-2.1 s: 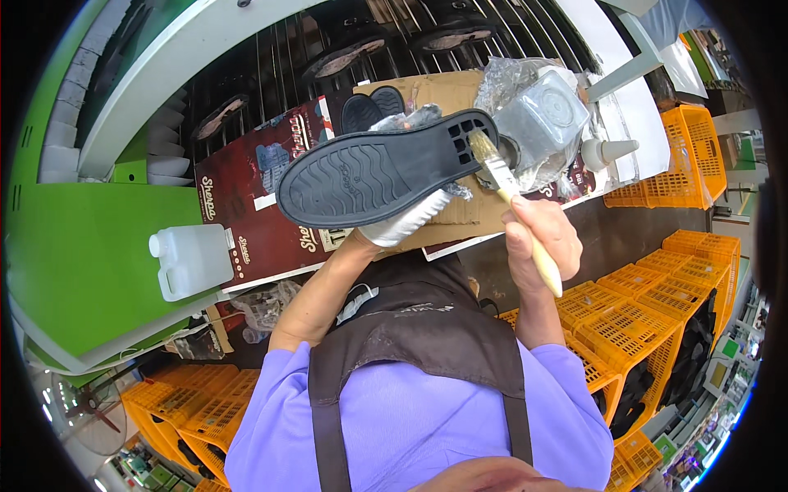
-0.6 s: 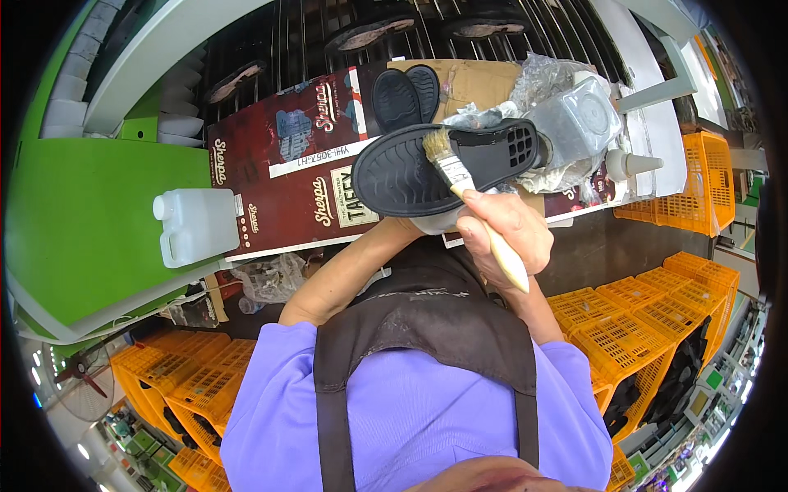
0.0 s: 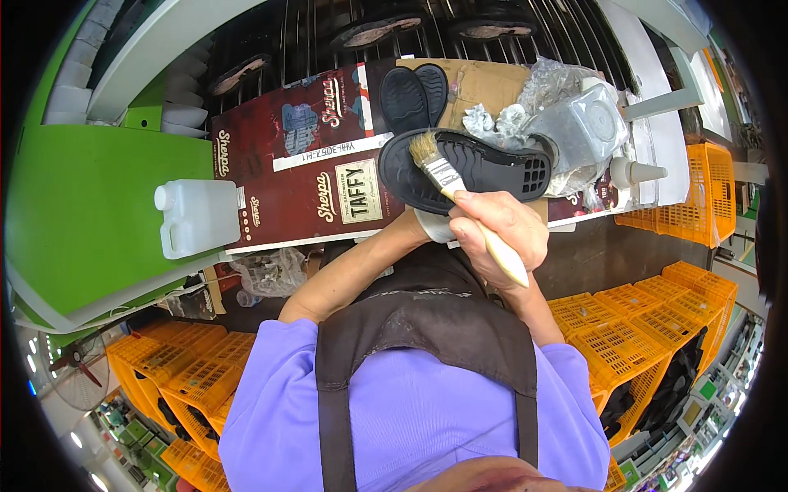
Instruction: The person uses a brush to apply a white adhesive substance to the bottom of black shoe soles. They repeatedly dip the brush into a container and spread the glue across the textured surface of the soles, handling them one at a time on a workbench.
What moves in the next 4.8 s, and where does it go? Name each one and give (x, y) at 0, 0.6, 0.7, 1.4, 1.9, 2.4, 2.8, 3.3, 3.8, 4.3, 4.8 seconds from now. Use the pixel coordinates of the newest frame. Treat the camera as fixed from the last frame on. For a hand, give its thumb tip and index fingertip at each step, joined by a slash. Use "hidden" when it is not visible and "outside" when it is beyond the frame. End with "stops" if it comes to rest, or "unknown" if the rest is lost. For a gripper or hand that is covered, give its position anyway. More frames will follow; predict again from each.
black shoe sole: (465, 170) (468, 187) (466, 188) (473, 196) (454, 193) (437, 196) (433, 194) (429, 185) (422, 171) (418, 169) (426, 183)
glue brush with pale wooden handle: (465, 205) (481, 197) (483, 196) (516, 172) (527, 158) (507, 171) (492, 183) (474, 191) (457, 210) (448, 227) (445, 236)
left hand: (478, 224)/(475, 211) (483, 241)/(491, 227) (482, 246)/(492, 230) (461, 262)/(484, 238) (431, 226)/(456, 205) (395, 199)/(444, 195) (393, 194)/(440, 196) (387, 163)/(435, 159) (379, 149)/(427, 143) (382, 141)/(427, 140) (402, 152)/(435, 148)
right hand: (450, 219)/(462, 192) (463, 216)/(474, 189) (469, 211)/(477, 185) (501, 178)/(509, 163) (513, 164)/(519, 149) (496, 180)/(500, 160) (483, 191)/(484, 170) (461, 203)/(462, 181) (444, 225)/(443, 203) (435, 243)/(434, 221) (439, 256)/(434, 232)

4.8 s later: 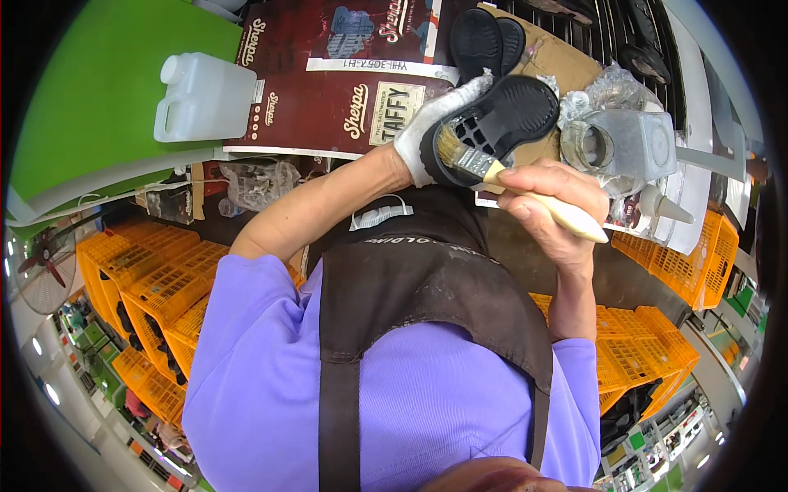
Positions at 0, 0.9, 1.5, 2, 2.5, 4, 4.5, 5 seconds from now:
black shoe sole: (490, 127) (483, 166) (474, 179) (456, 92) (455, 121) (476, 153) (460, 120) (453, 104)
glue brush with pale wooden handle: (517, 186) (512, 172) (527, 181) (603, 160) (547, 180) (531, 122) (520, 137) (504, 164)
left hand: (474, 86)/(513, 95) (483, 148)/(501, 163) (480, 147)/(494, 162) (490, 106)/(492, 69) (523, 166)/(523, 89) (459, 205)/(484, 181) (426, 110)/(467, 125) (419, 80)/(465, 84)
right hand: (502, 205)/(507, 178) (518, 197)/(505, 177) (535, 199)/(524, 189) (628, 174)/(603, 148) (517, 201)/(542, 156) (525, 115)/(511, 118) (513, 128)/(497, 126) (492, 161)/(480, 159)

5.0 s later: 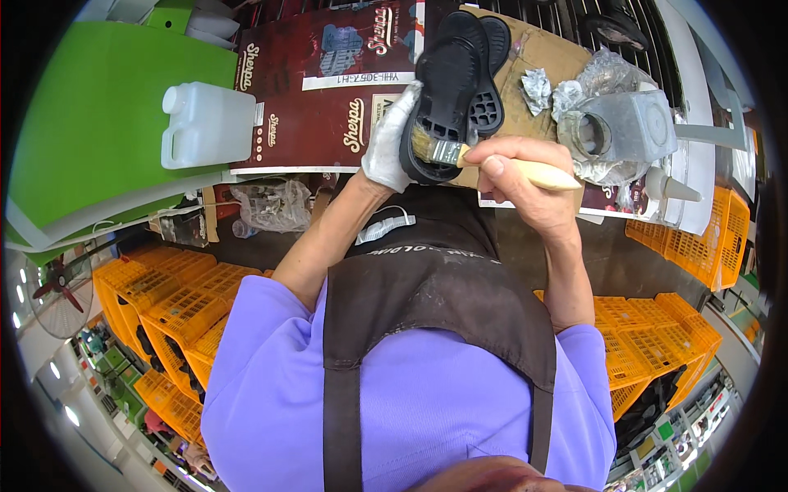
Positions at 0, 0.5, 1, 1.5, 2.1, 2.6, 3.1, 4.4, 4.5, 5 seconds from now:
black shoe sole: (443, 108) (468, 149) (469, 182) (455, 132) (460, 151) (449, 137) (442, 132) (435, 134) (436, 136) (448, 128)
glue brush with pale wooden handle: (495, 161) (490, 175) (490, 191) (556, 156) (550, 132) (551, 123) (465, 205) (517, 121) (484, 152) (496, 160)
left hand: (408, 89)/(453, 87) (454, 120)/(482, 144) (462, 165)/(481, 179) (420, 99)/(467, 119) (435, 129)/(473, 141) (422, 128)/(459, 143) (412, 115)/(450, 118) (410, 122)/(447, 125) (401, 115)/(438, 114) (425, 126)/(456, 129)
right hand: (482, 160)/(472, 159) (491, 182)/(478, 178) (499, 212)/(486, 202) (550, 174)/(546, 160) (539, 130)/(540, 116) (543, 115)/(533, 114) (476, 226)/(454, 214) (508, 128)/(501, 110) (488, 173)/(472, 156) (485, 171)/(480, 153)

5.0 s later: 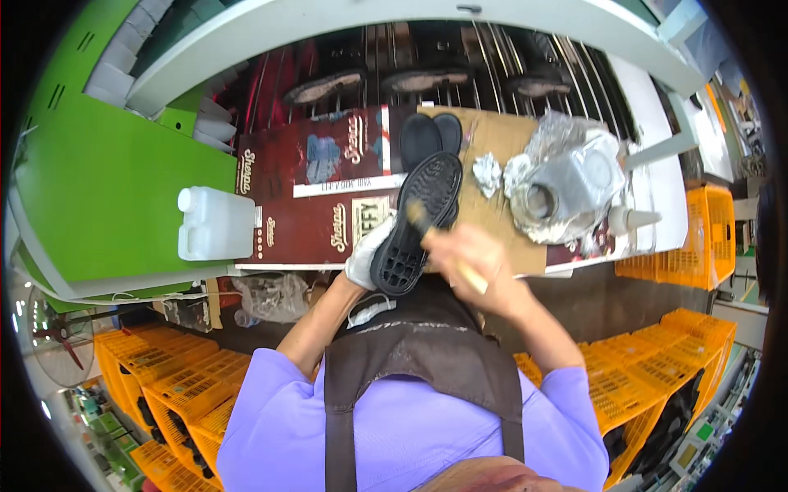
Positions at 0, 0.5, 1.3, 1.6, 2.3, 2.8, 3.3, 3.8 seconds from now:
black shoe sole: (417, 221) (431, 162) outside outside outside outside outside hidden
glue brush with pale wooden handle: (446, 248) (578, 231) (530, 249) (529, 247) (565, 217) (556, 211) (569, 202) (568, 189)
left hand: (393, 226)/(419, 224) (378, 165)/(448, 171) outside outside outside outside outside outside
right hand: (440, 258)/(433, 245) (589, 238)/(580, 224) (525, 250)/(517, 234) (528, 248)/(523, 237) (556, 213)/(561, 210) (551, 209)/(554, 209) (564, 199)/(562, 200) (564, 198)/(570, 208)

